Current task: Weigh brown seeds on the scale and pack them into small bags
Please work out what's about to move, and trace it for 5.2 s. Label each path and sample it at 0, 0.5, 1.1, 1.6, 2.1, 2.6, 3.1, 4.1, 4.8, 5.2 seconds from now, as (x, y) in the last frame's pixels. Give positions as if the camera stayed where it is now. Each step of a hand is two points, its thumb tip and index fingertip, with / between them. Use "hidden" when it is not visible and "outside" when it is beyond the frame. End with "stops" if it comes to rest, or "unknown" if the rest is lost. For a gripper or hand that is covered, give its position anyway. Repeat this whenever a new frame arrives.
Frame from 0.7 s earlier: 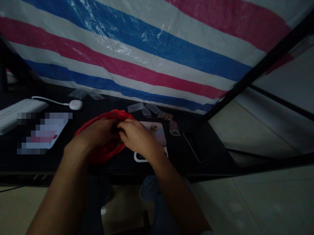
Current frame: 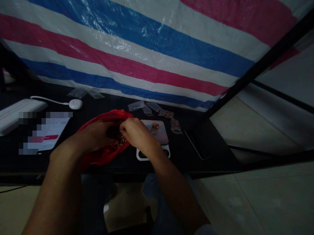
left hand: (116, 137)/(121, 132) (117, 133)/(122, 134) (119, 129)/(125, 129) (152, 123)/(155, 122) (158, 125)/(164, 123) (155, 124)/(159, 122) (155, 125)/(161, 124) (121, 130)/(128, 128) (141, 125)/(141, 127) (146, 123)/(147, 123)
right hand: (125, 130)/(121, 135) (156, 123)/(153, 125) (155, 126)/(151, 123) (163, 132)/(160, 132) (163, 125)/(160, 126) (160, 122)/(156, 124) (163, 129)/(159, 127) (163, 123)/(160, 124) (160, 134)/(159, 137) (162, 130)/(160, 132)

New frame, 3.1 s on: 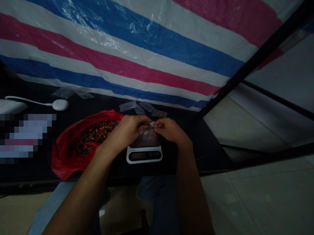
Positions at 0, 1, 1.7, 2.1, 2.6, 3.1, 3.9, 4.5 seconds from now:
small clear zip bag: hidden hidden hidden hidden hidden hidden (131, 122) (136, 128)
left hand: (146, 126)/(153, 124) (110, 132)/(119, 130) (132, 127)/(132, 128) (137, 124)/(138, 124) (148, 124)/(150, 125) (142, 119)/(144, 119) (138, 127)/(137, 111) (142, 135)/(141, 121)
right hand: (156, 130)/(152, 128) (155, 124)/(153, 125) (152, 135)/(151, 138) (154, 131)/(152, 133) (157, 120)/(153, 122) (171, 128)/(168, 127) (154, 125)/(153, 120) (147, 131)/(146, 125)

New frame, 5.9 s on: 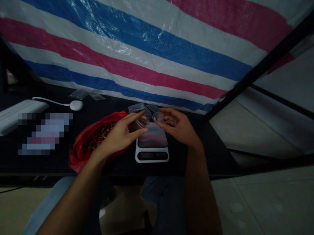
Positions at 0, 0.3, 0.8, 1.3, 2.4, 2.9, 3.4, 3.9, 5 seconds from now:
small clear plastic cup: (158, 117) (153, 120) (155, 117) (157, 125) hidden hidden hidden hidden hidden
small clear zip bag: (142, 122) (143, 123) (141, 122) (121, 115) (131, 127) (138, 128) (142, 125) (143, 125) (142, 129)
left hand: (149, 129)/(146, 111) (150, 131)/(148, 113) (148, 128)/(146, 112) (129, 113)/(120, 95) (142, 129)/(139, 111) (148, 133)/(144, 111) (140, 120)/(144, 121) (139, 118)/(138, 117) (143, 123)/(142, 123)
right hand: (157, 126)/(157, 112) (153, 126)/(149, 114) (157, 122)/(154, 106) (152, 129)/(151, 119) (136, 125)/(134, 126) (146, 128)/(143, 128) (151, 122)/(150, 124) (152, 118)/(152, 122) (146, 123)/(146, 126)

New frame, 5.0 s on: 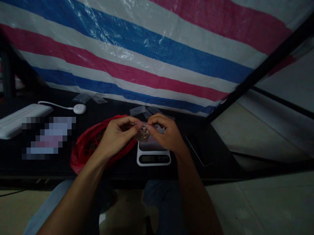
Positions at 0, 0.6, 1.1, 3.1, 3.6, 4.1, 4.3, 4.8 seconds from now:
small clear zip bag: (144, 132) (163, 125) hidden (171, 128) (171, 128) (171, 128) hidden hidden
red plastic bag of brown seeds: (101, 141) (101, 141) (111, 141) (103, 134) (101, 138) stops
left hand: (145, 127)/(144, 127) (129, 117)/(129, 115) (117, 125)/(106, 122) (84, 124)/(79, 111) (113, 140)/(118, 134) (113, 139)/(119, 136) (115, 142)/(119, 136) (113, 140)/(119, 136)
right hand: (148, 126)/(148, 129) (172, 119)/(171, 120) (156, 121)/(154, 120) (117, 145)/(117, 134) (120, 137)/(116, 140) (125, 130)/(120, 131) (143, 122)/(138, 119) (159, 126)/(154, 124)

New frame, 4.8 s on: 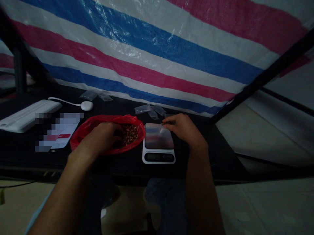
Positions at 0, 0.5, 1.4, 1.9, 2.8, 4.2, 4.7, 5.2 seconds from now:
left hand: (119, 137)/(124, 133) (117, 135)/(123, 134) (125, 131)/(129, 130) (153, 126)/(155, 124) (162, 128)/(169, 127) (159, 125)/(161, 126) unknown
right hand: (164, 125)/(159, 123) (164, 123)/(160, 120) (168, 119)/(164, 122) (165, 123)/(161, 124) (168, 121)/(162, 121) stops

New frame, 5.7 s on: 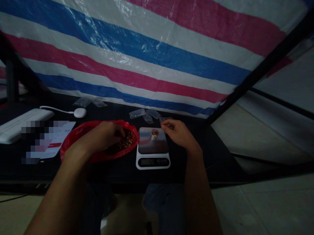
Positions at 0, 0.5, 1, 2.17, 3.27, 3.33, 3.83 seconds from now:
left hand: (119, 137)/(124, 141) (155, 130)/(159, 133) (156, 131)/(163, 128) unknown
right hand: (162, 126)/(159, 128) (160, 129)/(157, 131) (161, 133)/(157, 133) (160, 129)/(158, 131) (165, 128)/(163, 130) stops

